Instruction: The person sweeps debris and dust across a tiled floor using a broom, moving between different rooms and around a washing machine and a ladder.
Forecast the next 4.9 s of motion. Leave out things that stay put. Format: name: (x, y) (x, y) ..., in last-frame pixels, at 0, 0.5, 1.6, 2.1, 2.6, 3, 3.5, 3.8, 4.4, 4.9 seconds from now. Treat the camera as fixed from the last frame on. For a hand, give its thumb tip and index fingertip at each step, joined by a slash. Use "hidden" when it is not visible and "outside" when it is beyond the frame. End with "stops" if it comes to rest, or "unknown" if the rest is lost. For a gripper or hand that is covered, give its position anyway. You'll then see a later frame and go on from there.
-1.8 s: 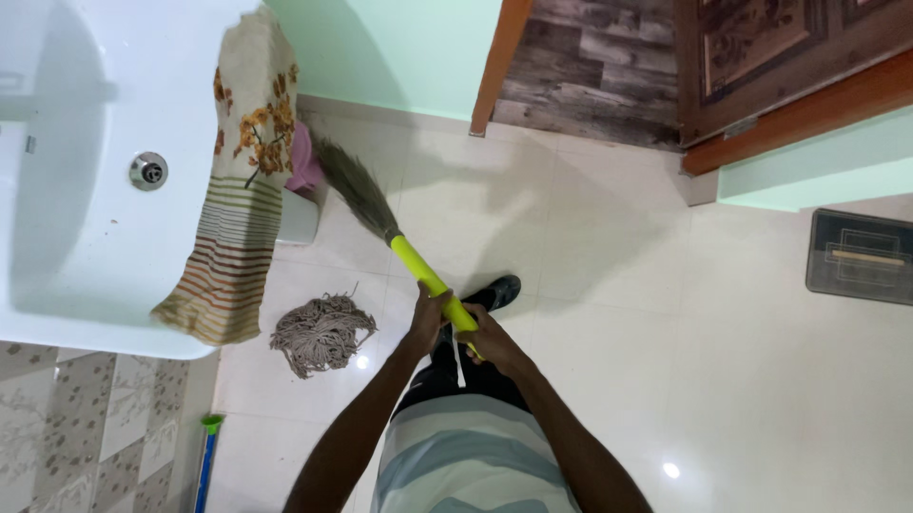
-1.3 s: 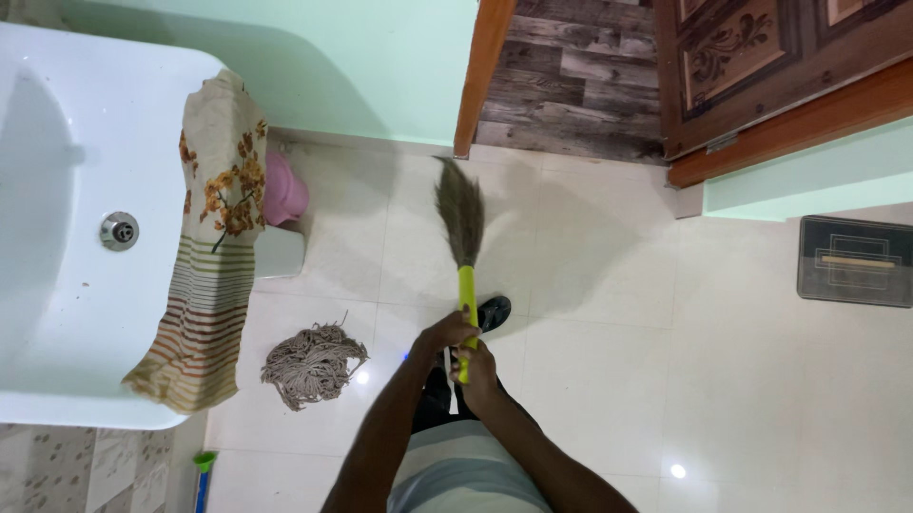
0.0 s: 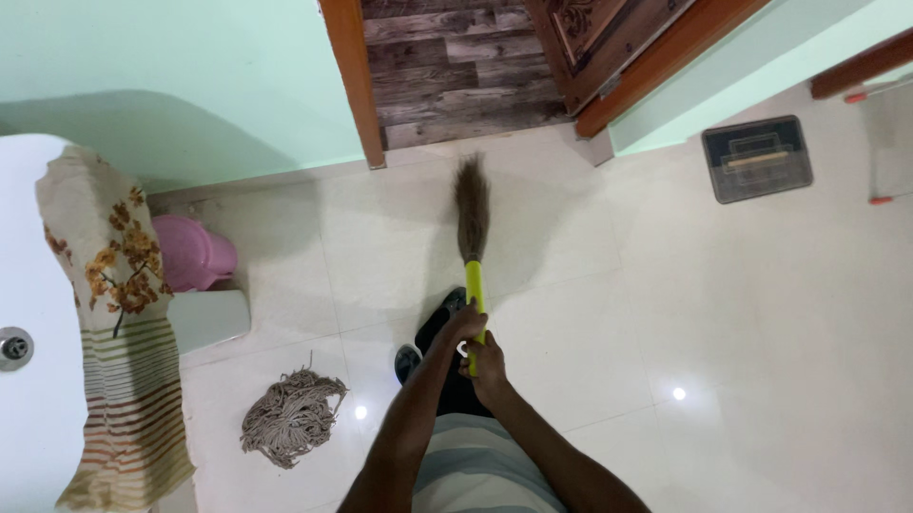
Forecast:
grass broom with neon yellow handle: (474, 268) (475, 319) (566, 263) (457, 123) (500, 119) (582, 110) (514, 20) (577, 63) (680, 156) (630, 126)
left hand: (489, 312)/(471, 289) (522, 381)/(498, 349) (554, 304)/(544, 282) (477, 189)/(453, 173) (499, 167)/(494, 165) (547, 149)/(546, 153) (514, 61)/(508, 59) (560, 100)/(555, 106) (638, 195)/(625, 192) (593, 161)/(588, 162)
right hand: (467, 344)/(463, 335) (511, 437)/(528, 391) (529, 295)/(526, 293) (477, 210)/(487, 200) (494, 166)/(487, 169) (529, 121)/(540, 141) (525, 62)/(526, 70) (564, 100)/(565, 120) (657, 164)/(648, 179) (617, 136)/(613, 144)

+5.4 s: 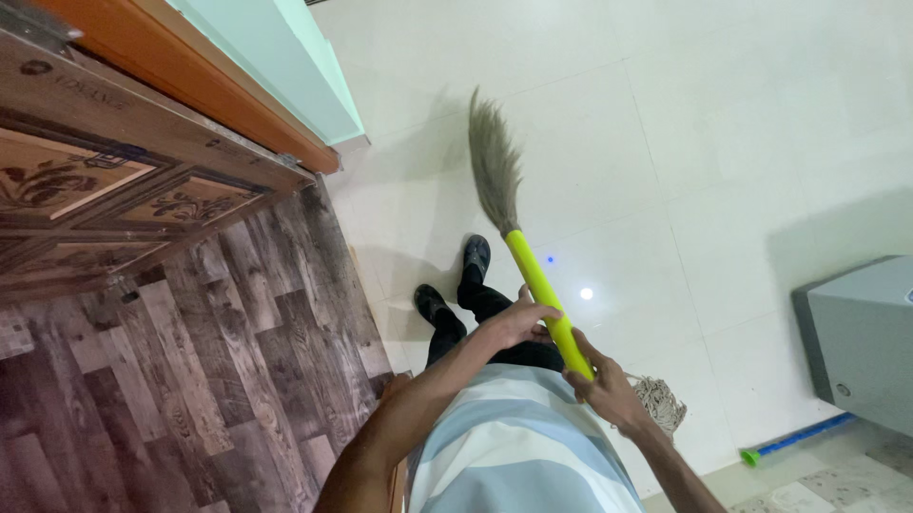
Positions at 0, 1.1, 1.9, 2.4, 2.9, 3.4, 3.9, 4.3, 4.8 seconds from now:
grass broom with neon yellow handle: (516, 241) (530, 154) (509, 148) (599, 74) (523, 231) (490, 63) (574, 138) (547, 212) (622, 70)
left hand: (559, 313)/(535, 287) (564, 230)/(547, 218) (533, 190)/(533, 200) (602, 174)/(565, 160) (480, 282)/(476, 258) (469, 118)/(461, 114) (515, 230)/(508, 184) (509, 262)/(500, 232) (587, 151)/(569, 121)
right hand: (568, 372)/(580, 326) (581, 269)/(589, 231) (554, 204)/(558, 189) (578, 192)/(589, 187) (451, 234)/(468, 246) (441, 103)/(452, 106) (469, 197)/(505, 200) (494, 234)/(505, 236) (593, 161)/(601, 152)

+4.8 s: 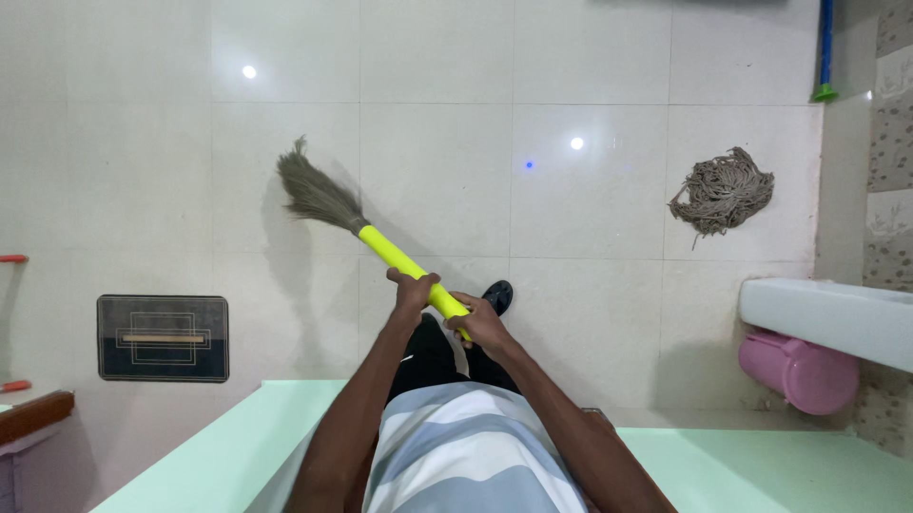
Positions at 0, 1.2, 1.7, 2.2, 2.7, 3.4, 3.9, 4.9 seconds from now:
grass broom with neon yellow handle: (372, 238) (351, 117) (496, 81) (380, 52) outside outside outside outside
left hand: (436, 276)/(403, 272) (419, 153)/(392, 153) (528, 165)/(497, 139) (443, 99)/(399, 101) (466, 43)/(418, 47) (444, 8)/(409, 19) outside outside
right hand: (446, 324)/(441, 297) (408, 172)/(402, 160) (488, 182)/(503, 165) (433, 104)/(428, 94) (461, 56)/(460, 44) outside outside outside

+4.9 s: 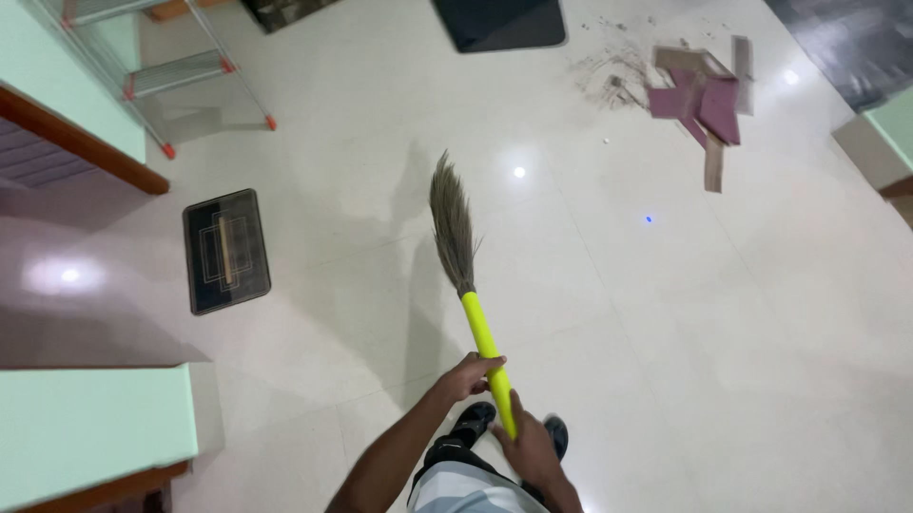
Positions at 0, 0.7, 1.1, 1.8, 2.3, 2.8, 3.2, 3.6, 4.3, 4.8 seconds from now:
grass broom with neon yellow handle: (471, 302) (446, 510) (540, 386) (423, 451) (401, 428) (440, 325) (321, 405) (317, 462) (403, 332) (273, 448)
left hand: (503, 359)/(492, 359) (485, 477)/(494, 480) (585, 411)/(585, 414) (501, 457)/(477, 458) (458, 431)/(458, 435) (488, 371)/(469, 355) (384, 415)/(378, 414) (362, 422)/(364, 432) (449, 352)/(449, 349) (342, 413)/(331, 435)
right hand: (491, 427)/(513, 390) (504, 506)/(496, 508) (591, 455)/(583, 444) (537, 507)/(509, 460) (464, 471)/(463, 444) (462, 420)/(469, 380) (394, 456)/(379, 416) (375, 442)/(366, 427) (421, 403)/(428, 377) (338, 438)/(327, 420)

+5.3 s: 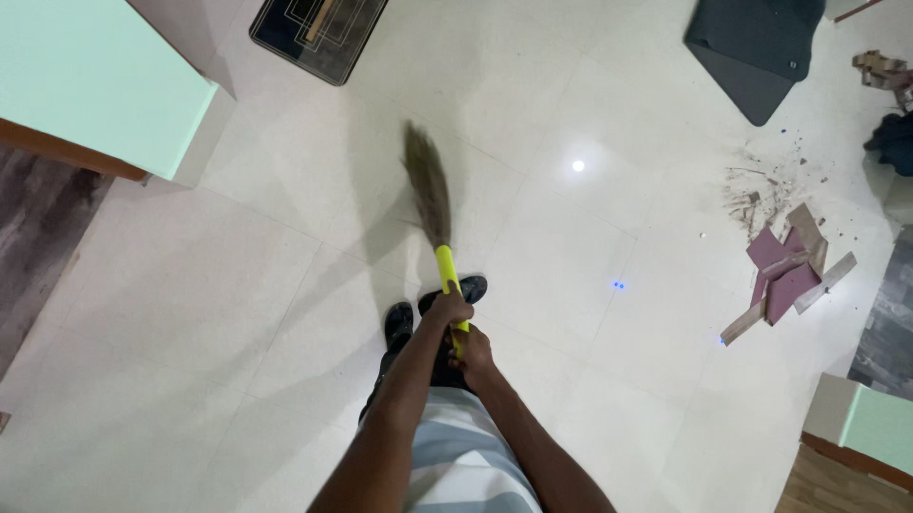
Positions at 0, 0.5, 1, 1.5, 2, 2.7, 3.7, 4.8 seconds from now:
grass broom with neon yellow handle: (444, 254) (477, 254) (310, 193) (465, 155) (448, 77) (306, 10) outside outside
left hand: (467, 309)/(443, 278) (505, 315)/(477, 302) (385, 217)/(356, 223) (477, 206)/(461, 194) (470, 151)/(447, 141) (347, 53)/(343, 67) outside (433, 7)/(425, 15)
right hand: (457, 330)/(453, 334) (492, 370)/(487, 345) (407, 253)/(405, 227) (455, 214)/(454, 218) (467, 168)/(475, 157) (361, 70)/(364, 78) outside outside

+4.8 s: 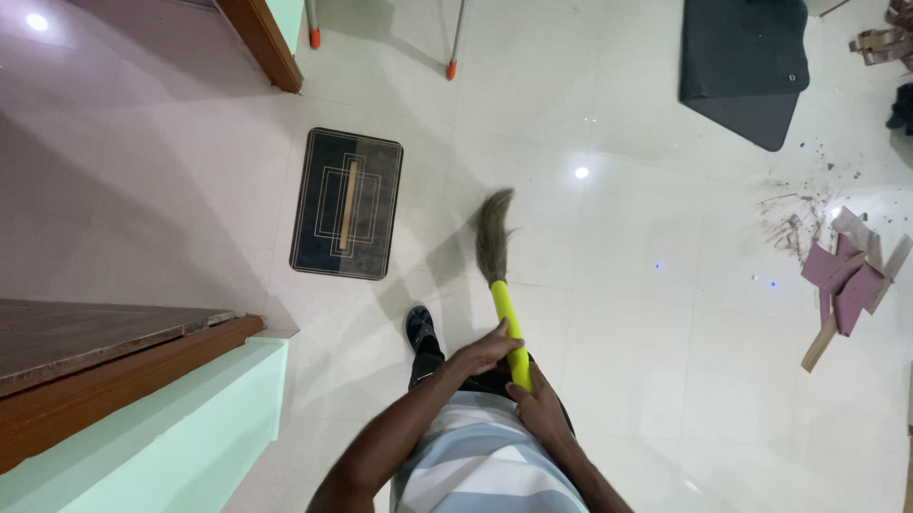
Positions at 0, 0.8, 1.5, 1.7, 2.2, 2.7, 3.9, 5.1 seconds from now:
grass broom with neon yellow handle: (501, 291) (405, 221) (531, 121) (464, 78) (403, 55) (557, 97) (642, 174) (720, 209)
left hand: (524, 341)/(505, 319) (456, 261)/(419, 247) (548, 196)/(516, 174) (488, 148)/(467, 149) (430, 101)/(424, 116) (520, 161)/(513, 151) (591, 217)/(582, 208) (645, 243)/(634, 231)
right hand: (511, 389)/(517, 367) (454, 276)/(451, 270) (527, 213)/(546, 197) (488, 176)/(504, 152) (429, 103)/(437, 105) (497, 143)/(518, 154) (586, 218)/(608, 224) (638, 244)/(626, 236)

